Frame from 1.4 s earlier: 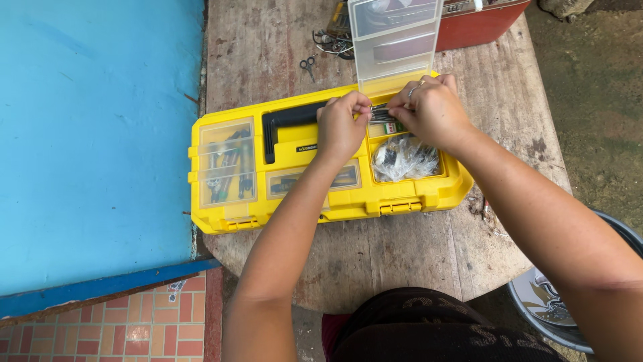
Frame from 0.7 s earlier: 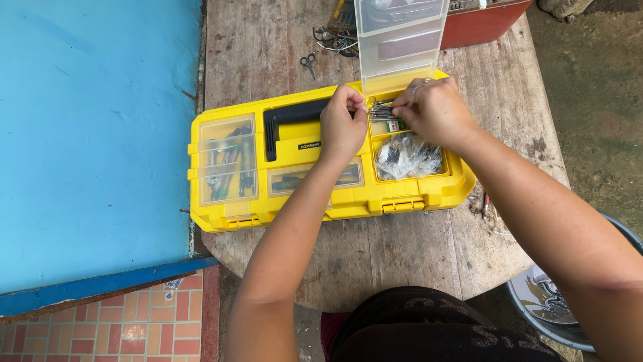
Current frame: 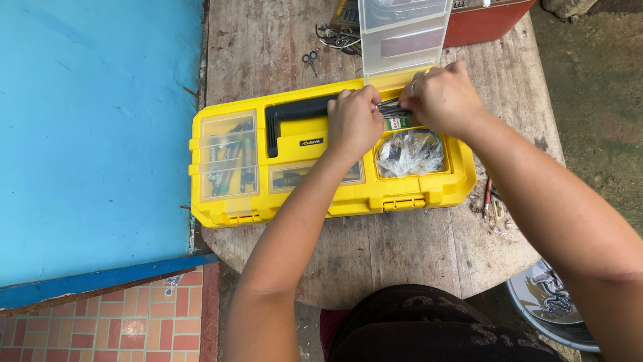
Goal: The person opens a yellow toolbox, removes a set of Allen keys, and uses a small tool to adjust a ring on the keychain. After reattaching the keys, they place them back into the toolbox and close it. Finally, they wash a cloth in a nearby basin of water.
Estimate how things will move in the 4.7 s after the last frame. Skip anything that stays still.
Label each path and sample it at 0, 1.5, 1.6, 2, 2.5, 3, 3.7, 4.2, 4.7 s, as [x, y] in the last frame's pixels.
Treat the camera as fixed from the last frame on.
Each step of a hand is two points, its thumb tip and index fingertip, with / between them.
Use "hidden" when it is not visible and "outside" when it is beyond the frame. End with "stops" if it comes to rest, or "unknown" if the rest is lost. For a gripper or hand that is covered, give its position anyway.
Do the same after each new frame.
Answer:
set of Allen keys: [392, 107] [405, 104] [405, 104] [405, 104] [405, 104] [405, 104] hidden hidden hidden
clear toolbox compartment lid: [404, 33] hidden [395, 25] [410, 126] [410, 134] [411, 135] [389, 128] stops
clear toolbox compartment lid: [229, 157] [229, 157] [229, 157] [229, 157] [229, 157] [229, 157] [229, 157] [229, 157] [237, 143]
left hand: [373, 112]/[377, 102] [380, 131]/[372, 102] [381, 131]/[370, 101] [349, 161]/[346, 134] [400, 198]/[393, 165] [408, 199]/[397, 168] [361, 207]/[344, 172] [266, 218]/[236, 172] [263, 219]/[241, 180]

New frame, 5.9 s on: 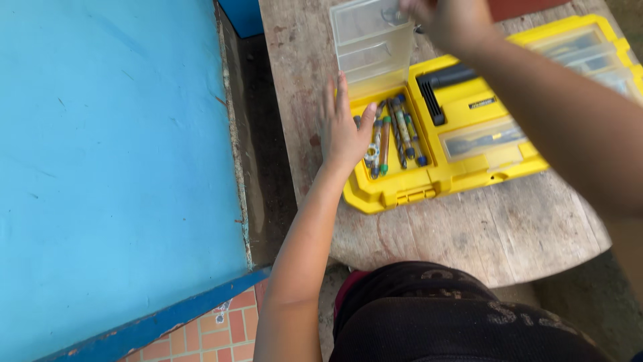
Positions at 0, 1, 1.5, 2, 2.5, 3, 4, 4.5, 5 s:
grey and black patterned cloth: outside outside outside outside outside outside outside outside [642, 254]
left hand: [375, 109]/[341, 73] [361, 115]/[344, 77] [365, 117]/[345, 77] [373, 116]/[352, 77] [366, 111]/[345, 71] [399, 115]/[384, 80] outside [627, 262]/[630, 274] [591, 237]/[583, 245]
right hand: [399, 9]/[415, 9] [420, 146]/[419, 116] [423, 147]/[421, 129] [467, 84]/[473, 57] outside [529, 120]/[546, 93] [615, 280]/[625, 263] outside outside

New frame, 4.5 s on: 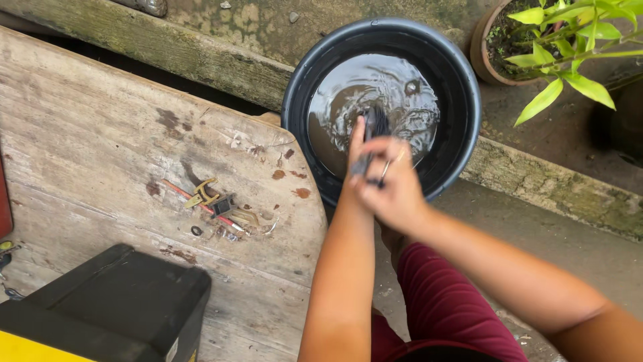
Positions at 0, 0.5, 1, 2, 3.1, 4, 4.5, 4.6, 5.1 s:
grey and black patterned cloth: [373, 141] [356, 125] [343, 153] [359, 127] [371, 120] [367, 134] [371, 146] [365, 144] [352, 139]
left hand: [360, 122]/[375, 118] [326, 131]/[335, 129] [335, 113]/[355, 112] [340, 114]/[365, 108] [343, 140]/[343, 135] [339, 146]/[346, 154] [358, 148]/[357, 146] [341, 149]/[343, 148] [321, 142]/[327, 142]
right hand: [355, 180]/[370, 180] [365, 78]/[373, 77] [327, 173]/[343, 170] [339, 142]/[350, 135] [387, 98]/[390, 107] [394, 178]/[386, 167] [393, 135]/[390, 117] [386, 133]/[387, 120] [373, 138]/[384, 121]

